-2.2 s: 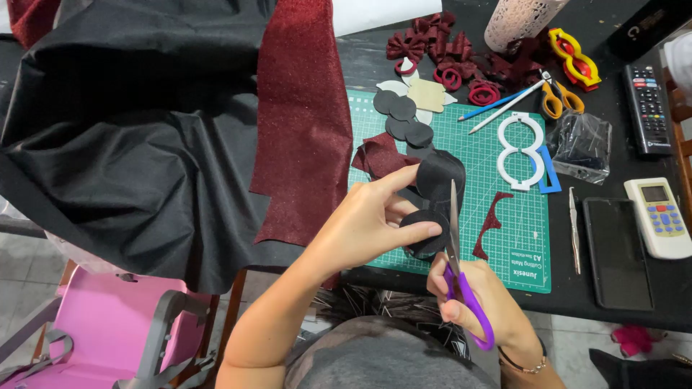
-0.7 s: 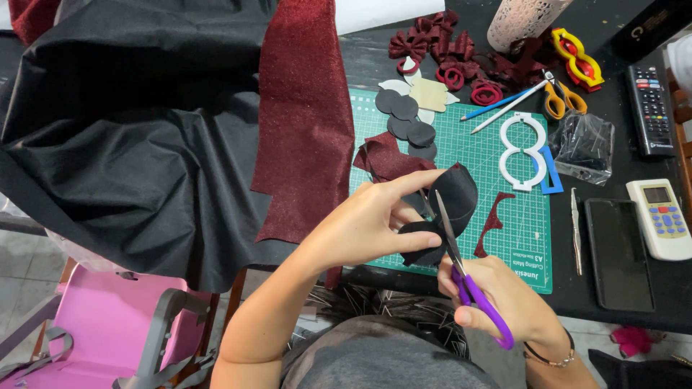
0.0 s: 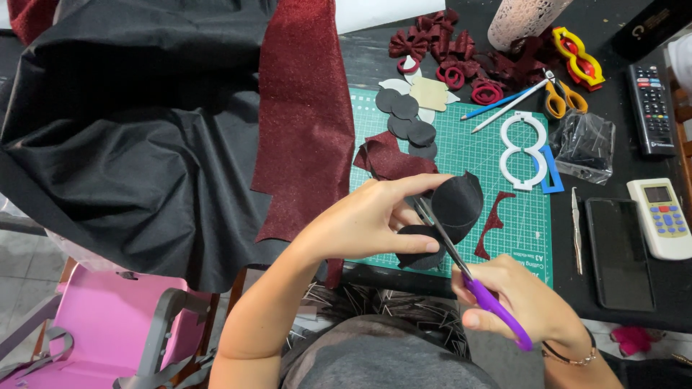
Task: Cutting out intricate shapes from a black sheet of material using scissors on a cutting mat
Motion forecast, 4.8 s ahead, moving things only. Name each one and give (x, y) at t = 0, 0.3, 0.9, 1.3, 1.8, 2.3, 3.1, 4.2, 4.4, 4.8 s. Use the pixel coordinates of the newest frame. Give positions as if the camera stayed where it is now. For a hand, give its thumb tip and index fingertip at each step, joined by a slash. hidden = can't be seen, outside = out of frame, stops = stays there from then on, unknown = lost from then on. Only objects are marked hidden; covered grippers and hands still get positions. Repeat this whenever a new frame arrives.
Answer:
purple-handled scissors: (463, 270) (466, 271) (468, 273) (472, 276) (468, 266) (458, 263) (458, 263) (464, 257) stops
black figure-eight fabric cutout: (442, 220) (443, 222) (444, 225) (444, 220) (439, 209) (451, 220) (453, 224) (465, 220) (470, 226) (472, 227)
left hand: (434, 251)/(454, 182) (434, 253)/(457, 185) (434, 256)/(461, 188) (436, 246)/(453, 181) (432, 204)/(429, 204) (444, 218)/(433, 224) (447, 223)/(431, 232) (453, 210)/(449, 205) (452, 215)/(450, 210) (455, 219)/(449, 224)
right hand: (459, 318)/(477, 308) (461, 322)/(478, 309) (463, 323)/(483, 312) (472, 327)/(486, 314) (444, 301)/(469, 303) (427, 289)/(441, 289) (427, 286)/(436, 286) (431, 283)/(442, 244) (430, 284)/(439, 279) (431, 285)/(437, 280)

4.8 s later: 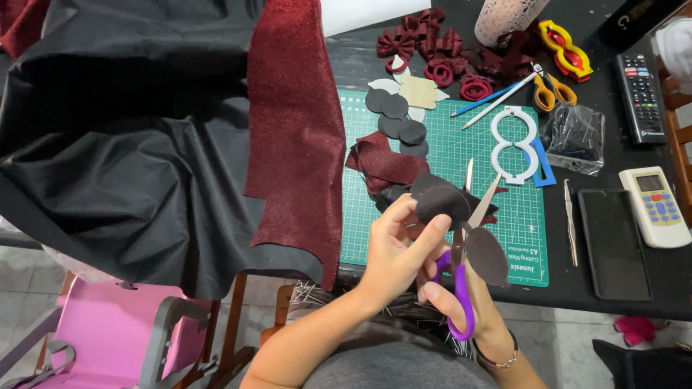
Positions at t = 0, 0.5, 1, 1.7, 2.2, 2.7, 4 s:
purple-handled scissors: (458, 251) (462, 254) (460, 257) (459, 252) (457, 256) (456, 255) (455, 265)
black figure-eight fabric cutout: (462, 226) (440, 219) (436, 222) (433, 222) (431, 212) (433, 226) (427, 214)
left hand: (444, 219)/(439, 223) (443, 225)/(436, 222) (438, 218)/(434, 213) (442, 217)/(426, 171) (437, 217)/(425, 161) (438, 221)/(419, 163) (436, 220)/(442, 159)
right hand: (424, 285)/(430, 279) (424, 284)/(431, 303) (426, 286)/(433, 302) (430, 283)/(439, 295) (431, 288)/(442, 300) (429, 289)/(438, 296) (429, 298)/(447, 304)

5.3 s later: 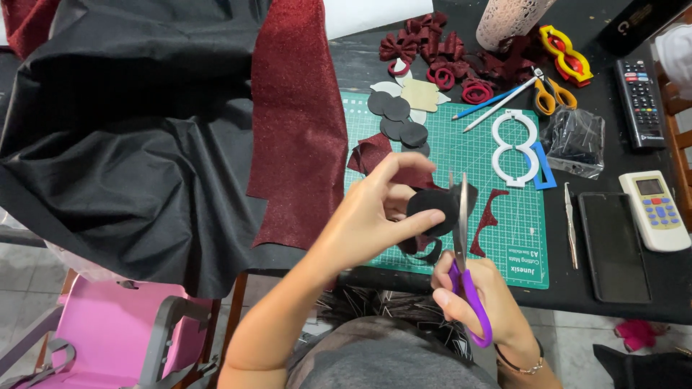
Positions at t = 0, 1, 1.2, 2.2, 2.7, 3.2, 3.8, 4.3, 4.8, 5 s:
black figure-eight fabric cutout: (432, 213) (431, 218) (430, 218) (422, 230) (421, 231) (427, 232) (444, 245) (444, 245) (417, 225) (411, 230)
left hand: (440, 218)/(431, 177) (444, 216)/(439, 219) (443, 216)/(440, 221) (436, 223)/(437, 220) (436, 224)/(437, 223) (436, 215)/(433, 221) (445, 220)/(441, 224) (445, 218)/(440, 221) (435, 212)/(432, 214) (435, 217)/(435, 221)
right hand: (434, 292)/(452, 297) (431, 286)/(448, 288) (433, 290)/(454, 294) (431, 291)/(449, 289) (435, 294)/(460, 294) (435, 290)/(459, 293) (420, 281)/(436, 297) (422, 276)/(428, 293) (428, 290)/(448, 286) (433, 289)/(460, 286)

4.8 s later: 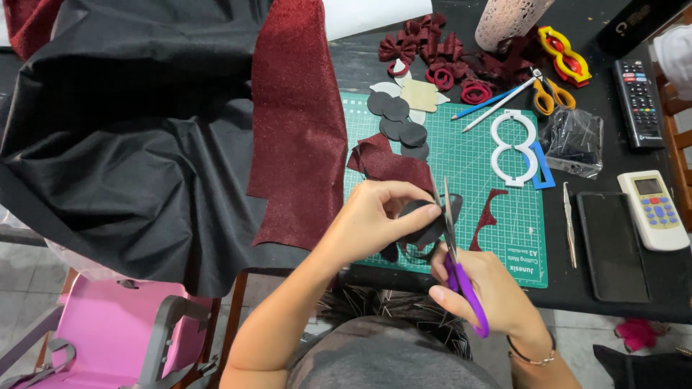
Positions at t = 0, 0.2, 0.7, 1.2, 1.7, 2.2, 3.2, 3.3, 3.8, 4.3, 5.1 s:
purple-handled scissors: (453, 256) (456, 256) (458, 257) (470, 247) (517, 251) (494, 237) (646, 215) (632, 209) (492, 201) (524, 165) (495, 183)
black figure-eight fabric cutout: (417, 225) (411, 230) (411, 230) (410, 221) (395, 161) (403, 128) stops
scalloped maroon fabric scrap: (487, 217) (487, 217) (487, 217) (487, 217) (487, 217) (487, 217) (487, 217) (487, 217) (477, 221) (490, 184) hidden
thin black and maroon fabric offcut: hidden hidden hidden hidden hidden hidden (549, 221) (546, 219) (466, 209) (489, 163) hidden
left hand: (435, 211)/(432, 214) (435, 216)/(435, 221) (433, 218)/(435, 221) (433, 206)/(431, 211) (386, 132)/(386, 134) (410, 202)/(406, 186) (403, 264)/(395, 230) (402, 259)/(397, 243) (395, 244)/(394, 236) (392, 238)/(393, 232) (408, 209)/(386, 177)
right hand: (428, 289)/(448, 286) (433, 289)/(460, 286) (440, 288)/(467, 291) (445, 273)/(472, 283) (481, 268)/(496, 282) (454, 256)/(478, 262) (578, 208)/(605, 222) (567, 207)/(592, 216) (471, 223)/(495, 224) (496, 171)/(508, 177) (467, 199)/(477, 194)

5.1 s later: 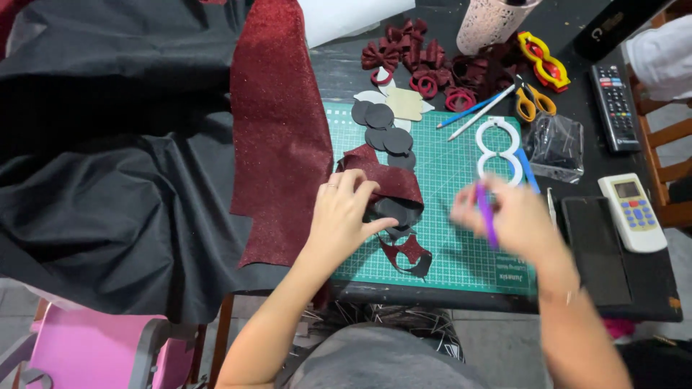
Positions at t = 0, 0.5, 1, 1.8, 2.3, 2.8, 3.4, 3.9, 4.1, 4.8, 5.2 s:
purple-handled scissors: (481, 194) (476, 264) (618, 220) (458, 196) (457, 213) (520, 230) (555, 226) (477, 213) (463, 202) (427, 271) (427, 267)
long black and maroon strip with traced circles: (384, 184) (376, 180) (353, 170) (380, 192) (376, 205) (386, 220) (397, 214) (378, 226) (372, 227) (361, 217) (350, 221)
curved black and maroon fabric offcut: (408, 255) (433, 241) (512, 232) (450, 232) stops
left hand: (395, 223)/(372, 190) (385, 195)/(375, 186) (331, 152)/(332, 145) (360, 161)/(355, 141) (399, 223)/(360, 163) (356, 179)/(332, 124) (341, 164)/(322, 129) (426, 253)/(438, 232) (438, 255)/(427, 194) (420, 218)/(408, 222) (421, 220)/(407, 232)
right hand: (454, 211)/(463, 205) (448, 277)/(466, 273) (556, 230)/(581, 235) (424, 232)/(441, 224) (423, 252)/(438, 244) (492, 257)/(508, 253) (519, 255)/(536, 251) (450, 255)/(463, 243) (437, 243)/(452, 231) (408, 310)/(410, 295) (405, 301)/(410, 288)

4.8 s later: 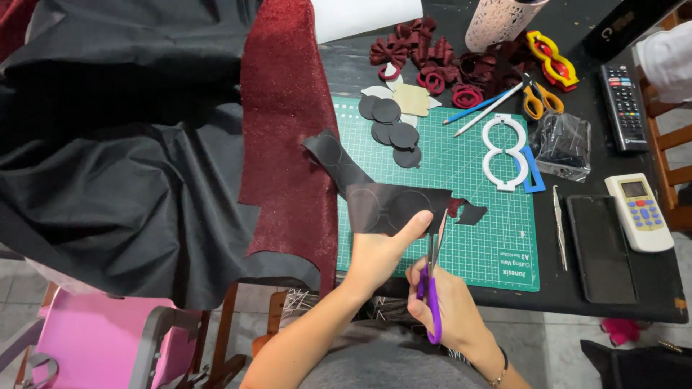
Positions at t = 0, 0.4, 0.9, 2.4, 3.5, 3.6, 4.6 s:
purple-handled scissors: (431, 266) (431, 263) (433, 266) (446, 268) (447, 267) (447, 267) (447, 260)
long black and maroon strip with traced circles: (371, 198) (369, 200) (369, 201) (383, 183) (385, 183) (386, 183) (389, 196)
left hand: (425, 213)/(414, 216) (427, 214)/(413, 226) (430, 217)/(420, 229) (426, 235)/(426, 235) (428, 237)/(430, 232) (429, 237)/(430, 234) (437, 226)/(426, 247)
right hand: (412, 303)/(414, 290) (409, 295)/(414, 283) (408, 293)/(418, 294) (448, 310)/(448, 300) (441, 310)/(447, 298) (441, 310)/(448, 298) (436, 304)/(421, 288)

